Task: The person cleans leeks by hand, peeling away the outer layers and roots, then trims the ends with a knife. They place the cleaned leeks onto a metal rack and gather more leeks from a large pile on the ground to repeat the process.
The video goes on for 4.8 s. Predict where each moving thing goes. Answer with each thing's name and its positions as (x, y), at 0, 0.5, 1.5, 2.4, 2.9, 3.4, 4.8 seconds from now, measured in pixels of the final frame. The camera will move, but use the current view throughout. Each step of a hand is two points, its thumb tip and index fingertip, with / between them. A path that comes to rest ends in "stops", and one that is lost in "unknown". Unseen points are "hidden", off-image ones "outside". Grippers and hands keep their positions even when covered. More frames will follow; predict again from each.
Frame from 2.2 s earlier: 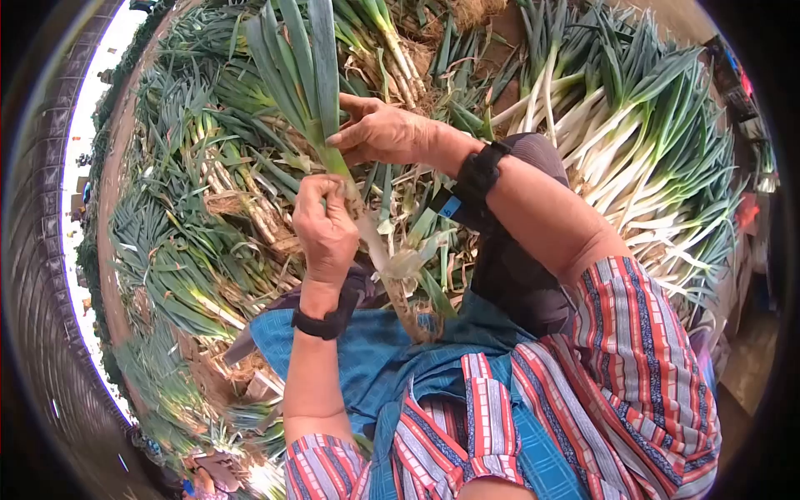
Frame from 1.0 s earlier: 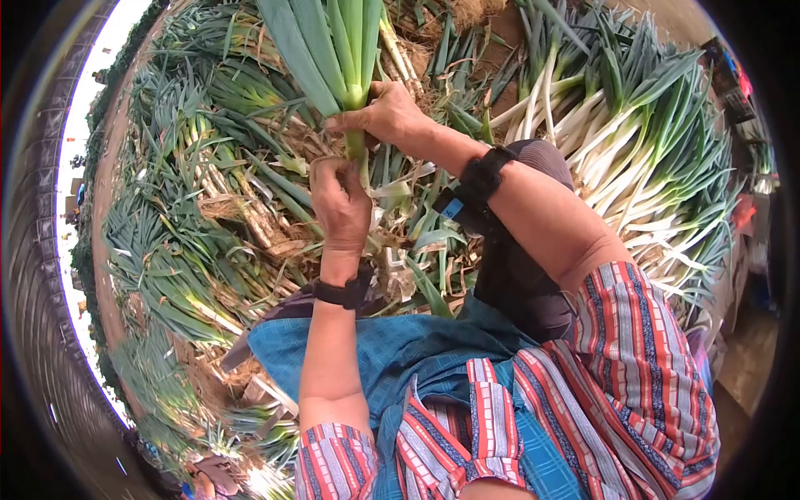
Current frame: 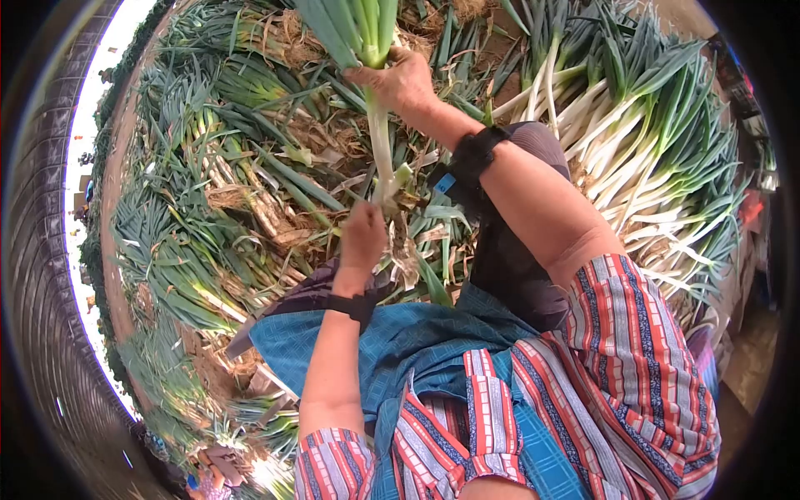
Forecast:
large leek: (378, 122) (392, 137) (444, 140) (434, 169) (594, 60) hidden hidden
thick leek: hidden hidden hidden hidden hidden (346, 48) (317, 88)
left hand: (383, 195)/(381, 194) (413, 197)/(396, 189) (422, 231)/(420, 228) (393, 298)/(414, 294) (321, 273)/(331, 262) (391, 223)/(380, 192) (319, 110)/(320, 112)
right hand: (338, 74)/(358, 59) (346, 68)/(367, 62) outside/(410, 24) (444, 20)/(451, 33) (616, 7)/outside (437, 30)/(446, 36) (359, 196)/(380, 175)

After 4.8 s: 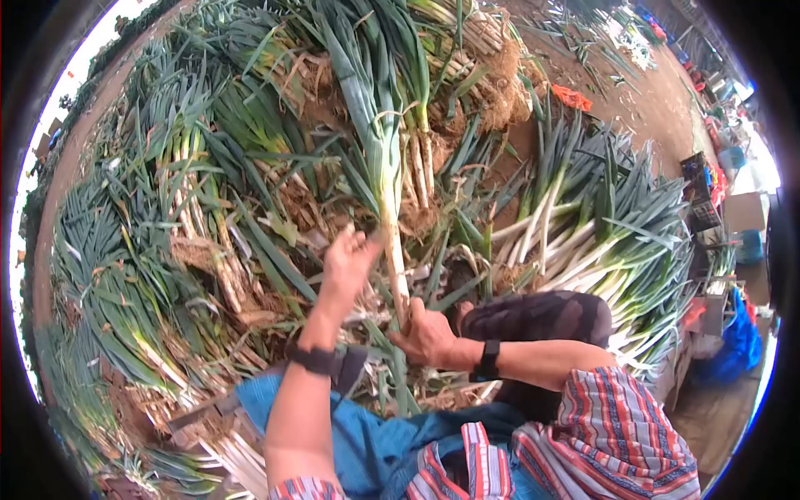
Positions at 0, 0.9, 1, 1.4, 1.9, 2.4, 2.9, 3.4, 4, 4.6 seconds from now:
thick leek: (388, 206) (358, 352) (358, 360) (379, 366) (486, 316) (503, 313) (497, 318) (519, 328) (528, 349) (525, 360)
left hand: (380, 233)/(365, 224) (331, 287)/(345, 283) (332, 291)/(346, 287) (347, 300)/(371, 300) (444, 362)/(437, 364) (469, 312)/(444, 310) (433, 328)/(439, 323) (460, 361)/(444, 342) (472, 333)/(480, 321) (464, 397)/(457, 384)
right hand: (388, 331)/(410, 312) (363, 280)/(363, 290) (376, 298)/(372, 315) (418, 348)/(436, 352) (456, 233)/(451, 234) (466, 254)/(475, 230) (470, 238)/(475, 214) (507, 226)/(507, 219) (506, 249)/(503, 252) (503, 247)/(504, 245)

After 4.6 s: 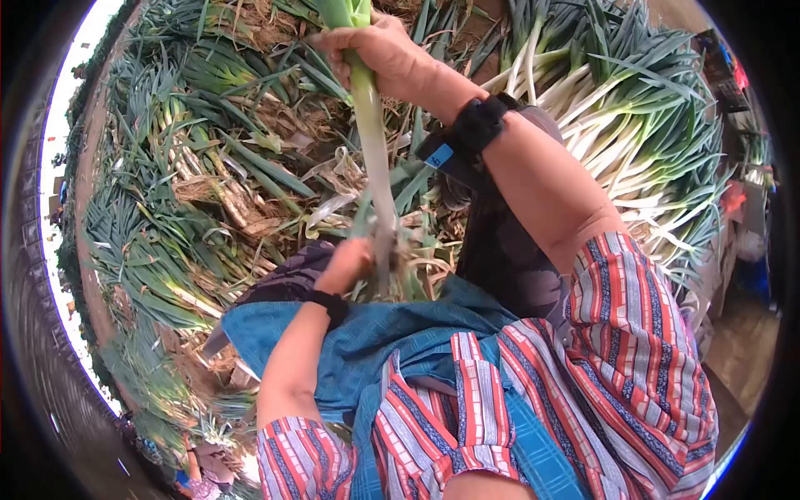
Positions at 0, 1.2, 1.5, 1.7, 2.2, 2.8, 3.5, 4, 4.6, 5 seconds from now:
thick leek: (371, 131) (462, 105) (446, 104) (447, 116) (479, 114) (417, 106) (232, 308) (214, 486) hidden hidden
left hand: (405, 234)/(402, 222) (349, 320)/(341, 332) (357, 197)/(354, 150) (409, 184)/(431, 187) (356, 331)/(365, 345) (358, 241)/(331, 215) (315, 360)/(305, 352) (250, 472)/(249, 470) (199, 297)/(188, 293) (340, 221)/(335, 201)
right hand: (300, 34)/(316, 34) outside outside outside outside/(484, 9) (418, 17)/outside (44, 182)/(57, 150) (138, 340)/(141, 319) (292, 183)/(298, 182) (366, 97)/(369, 95)

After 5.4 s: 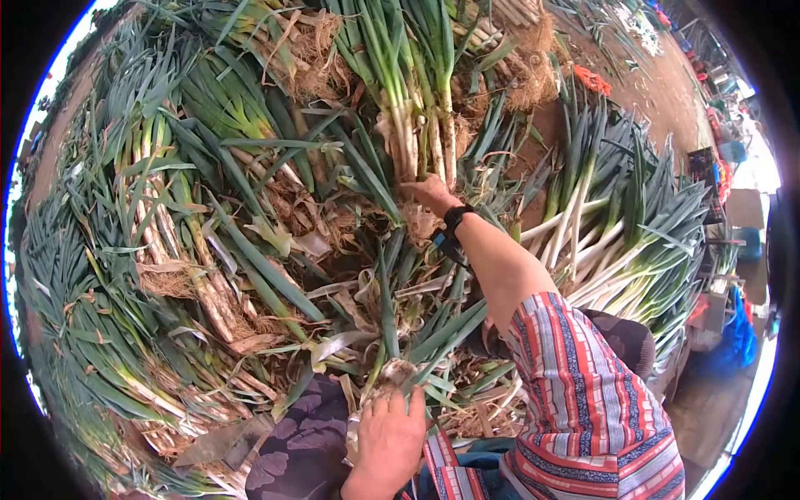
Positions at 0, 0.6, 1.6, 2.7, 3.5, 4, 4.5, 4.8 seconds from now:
slender leek: (400, 115) (437, 336) (512, 442) (601, 429) (536, 405) (580, 432) (591, 435) (572, 457)
thin leek: hidden (440, 302) hidden (594, 409) (542, 402) (589, 434) (589, 428) (582, 455)
left hand: (419, 419)/(411, 388) (433, 318)/(420, 299) (495, 419)/(501, 390) (615, 404)/(591, 383) (555, 412)/(538, 393) (518, 450)/(497, 436) (570, 424)/(554, 423) (562, 432)/(564, 418)
right hand: (385, 189)/(401, 189) (441, 416)/(445, 404) (537, 397)/(505, 386) (628, 400)/(588, 372) (563, 365)/(543, 340) (652, 391)/(618, 387) (645, 383)/(592, 398) (650, 416)/(606, 415)

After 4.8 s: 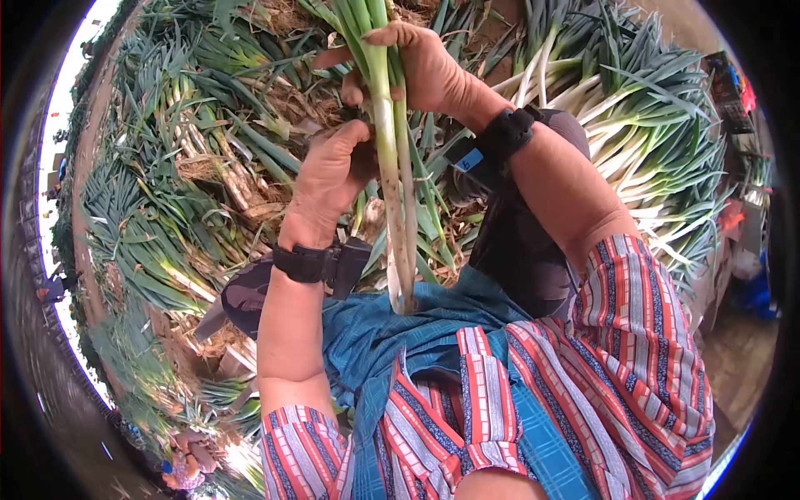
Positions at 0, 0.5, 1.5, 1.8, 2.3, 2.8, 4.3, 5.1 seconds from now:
slender leek: (385, 137) (347, 134) (365, 131) (364, 141) (376, 127) (367, 117) (409, 97) (263, 116)
thin leek: (402, 140) (362, 131) (386, 128) (376, 143) (392, 127) (391, 111) (427, 104) (326, 106)
left hand: (370, 115)/(382, 111) (403, 231)/(400, 230) (361, 139)/(366, 142) (357, 151)/(359, 151) (316, 187)/(320, 198) (365, 109)/(362, 108) (419, 159)/(398, 134) (270, 95)/(265, 95)
right hand: (356, 29)/(314, 43) (309, 66)/(298, 86) (337, 67)/(321, 90) (328, 83)/(316, 102) (353, 43)/(340, 67) (334, 53)/(339, 60) (377, 20)/(388, 33) (346, 168)/(354, 175)

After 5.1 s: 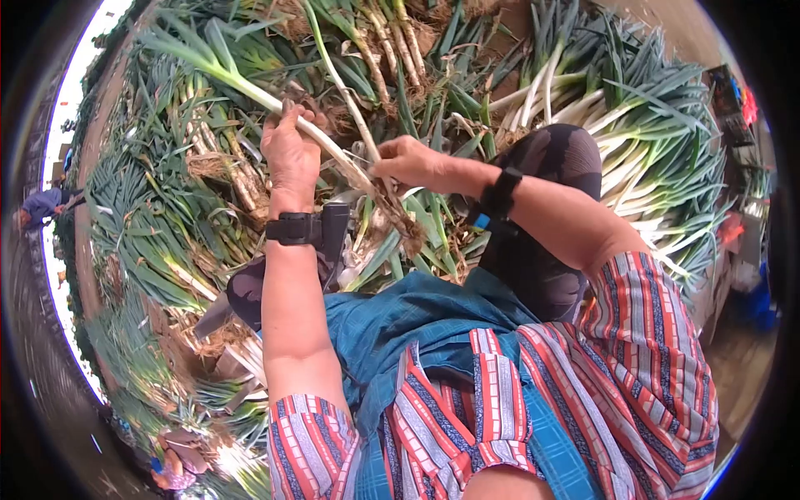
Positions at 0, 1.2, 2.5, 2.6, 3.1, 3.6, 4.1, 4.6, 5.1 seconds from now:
slender leek: (285, 112) (364, 104) (412, 109) (418, 108) (452, 113) (478, 101) (481, 112) (467, 128) (472, 135)
thin leek: (350, 105) hidden (398, 139) stops
left hand: (293, 93)/(288, 92) (385, 153)/(399, 160) (388, 149)/(396, 142) (371, 153)/(376, 144) (422, 183)/(437, 204) (403, 276)/(402, 269) (456, 217)/(455, 213) (447, 215)/(443, 215) (441, 210)/(452, 221)
right hand: (362, 168)/(368, 176) (338, 65)/(342, 70) (393, 12)/(388, 26) (409, 5)/(399, 17) outside/(460, 10) outside outside outside/(445, 8) outside/(470, 1)

